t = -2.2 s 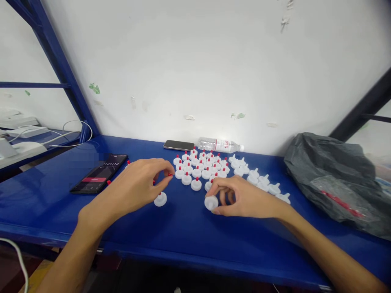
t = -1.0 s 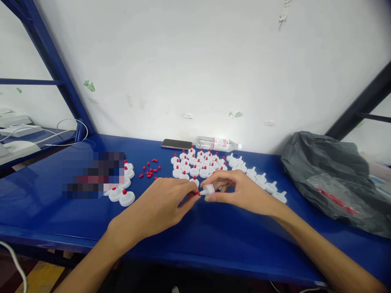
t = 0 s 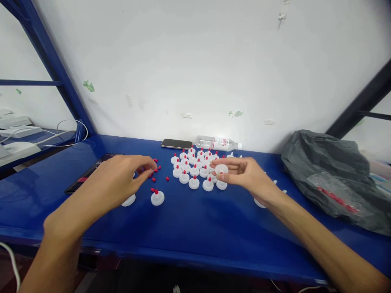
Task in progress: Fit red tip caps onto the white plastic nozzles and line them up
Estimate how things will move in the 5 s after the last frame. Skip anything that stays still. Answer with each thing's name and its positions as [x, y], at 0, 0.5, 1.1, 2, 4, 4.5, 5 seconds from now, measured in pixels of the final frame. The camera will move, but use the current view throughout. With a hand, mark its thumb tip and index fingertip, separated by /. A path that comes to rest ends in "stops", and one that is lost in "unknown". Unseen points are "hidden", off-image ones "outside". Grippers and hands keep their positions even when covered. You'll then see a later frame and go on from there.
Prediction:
white plastic nozzle: [221, 170] [231, 163] [228, 179] stops
white plastic nozzle: hidden hidden hidden [230, 156] hidden hidden [204, 165]
red tip cap: hidden hidden hidden [157, 166] hidden hidden [208, 183]
left hand: [154, 170]/[156, 170] [152, 186]/[156, 188] [161, 171]/[165, 170] [165, 168]/[164, 172] unknown
right hand: [215, 176]/[211, 164] [228, 163]/[229, 166] [227, 169]/[228, 175] [234, 153]/[238, 156] unknown

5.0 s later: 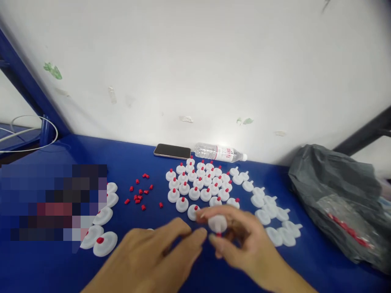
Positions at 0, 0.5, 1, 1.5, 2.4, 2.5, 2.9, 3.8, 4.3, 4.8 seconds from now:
white plastic nozzle: [218, 224] [260, 171] [241, 193] stops
white plastic nozzle: hidden hidden hidden [253, 188] [242, 255] [240, 261] [235, 256] [229, 246] [223, 247] [259, 207]
red tip cap: hidden hidden hidden hidden [216, 250] [216, 250] [215, 252] [206, 234] [225, 215] [242, 197]
left hand: [183, 244]/[201, 228] [140, 200]/[146, 197] [144, 207]/[147, 208] [152, 206]/[150, 210] [207, 247]/[217, 239] [209, 247]/[220, 240] [210, 245]/[217, 242] [202, 236]/[204, 240] [199, 248]/[201, 260] [185, 233]/[181, 242]
right hand: [210, 239]/[202, 217] [249, 169]/[250, 168] [241, 186]/[238, 190] [251, 180]/[249, 180] [222, 275]/[212, 217] [220, 283]/[209, 224] [214, 274]/[208, 224] [221, 257]/[213, 220] [217, 265]/[208, 232] [246, 207]/[238, 193]

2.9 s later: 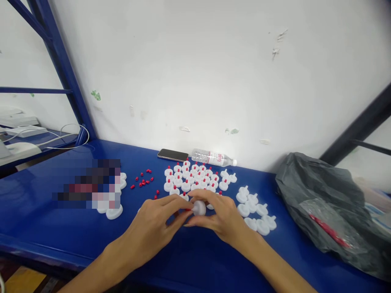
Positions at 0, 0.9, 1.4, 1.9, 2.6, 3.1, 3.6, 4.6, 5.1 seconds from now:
white plastic nozzle: [199, 208] [194, 199] [193, 205] [219, 180] [228, 190] [227, 193] [228, 196] stops
white plastic nozzle: hidden hidden hidden hidden hidden hidden [233, 177] [226, 173] [195, 210]
red tip cap: [188, 210] [183, 197] [197, 186] [210, 175] [229, 183] [225, 186] [230, 191] stops
red tip cap: hidden hidden hidden hidden hidden hidden [158, 195] [152, 182] [167, 195]
left hand: [187, 210]/[193, 209] [181, 200]/[184, 209] [179, 211]/[180, 222] [169, 195]/[167, 205] [142, 181]/[144, 185] [151, 190]/[155, 194] [158, 194]/[160, 199] [157, 184]/[157, 187] [181, 211]/[185, 213]
right hand: [186, 225]/[187, 195] [191, 212]/[190, 191] [188, 217]/[185, 198] [216, 186]/[212, 177] [226, 184]/[228, 187] [225, 187]/[223, 186] [237, 178]/[229, 171] [225, 172]/[222, 168] [183, 227]/[185, 194]

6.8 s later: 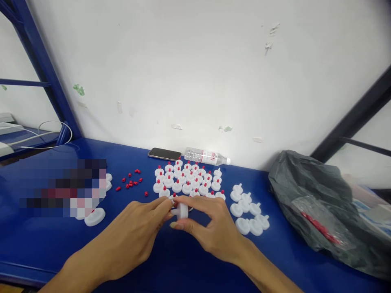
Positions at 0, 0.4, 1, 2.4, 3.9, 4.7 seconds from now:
white plastic nozzle: [181, 212] [175, 203] hidden [173, 201] stops
white plastic nozzle: hidden hidden hidden [227, 182] [231, 171] [190, 215]
red tip cap: hidden [165, 201] hidden [174, 196] stops
left hand: [156, 217]/[172, 223] [165, 204]/[170, 205] unknown
right hand: [172, 225]/[171, 201] [226, 168]/[218, 170] [219, 176]/[215, 169] [231, 166]/[229, 180] [235, 170]/[234, 170] [173, 245]/[180, 200]

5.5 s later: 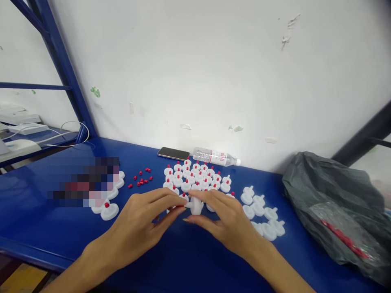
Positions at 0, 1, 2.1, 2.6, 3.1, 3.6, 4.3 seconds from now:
white plastic nozzle: [195, 205] [194, 218] [196, 206] [186, 223] stops
white plastic nozzle: [249, 190] [249, 190] [249, 190] [249, 190] [248, 191] [248, 191] [239, 172]
red tip cap: hidden hidden [190, 206] [187, 219] stops
left hand: [181, 209]/[187, 206] [170, 213]/[177, 227] [178, 204]/[172, 217] unknown
right hand: [189, 221]/[188, 194] [187, 228]/[185, 206] [195, 208]/[188, 206] [185, 222]/[185, 221] [237, 175]/[235, 174] [249, 186]/[251, 189] [241, 174]/[238, 166]

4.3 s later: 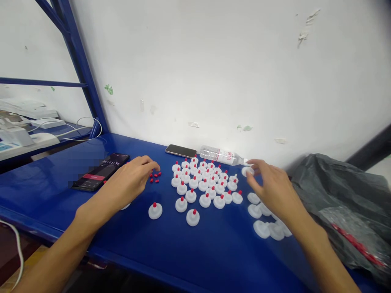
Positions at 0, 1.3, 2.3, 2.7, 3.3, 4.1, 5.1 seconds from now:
white plastic nozzle: [247, 171] [221, 189] [210, 208] [209, 209] [204, 200] [204, 207] [217, 207]
red tip cap: hidden [156, 175] hidden hidden [190, 196] [189, 206] [214, 198]
left hand: [151, 171]/[159, 172] [170, 177]/[170, 178] [192, 208]/[200, 204] [191, 212]/[202, 210] [190, 199]/[192, 197] [179, 203]/[183, 215] [145, 191]/[148, 189]
right hand: [249, 172]/[247, 165] [215, 190]/[215, 181] [197, 211]/[201, 204] [196, 211]/[199, 204] [200, 209]/[196, 188] [198, 214]/[195, 198] [211, 204]/[213, 205]

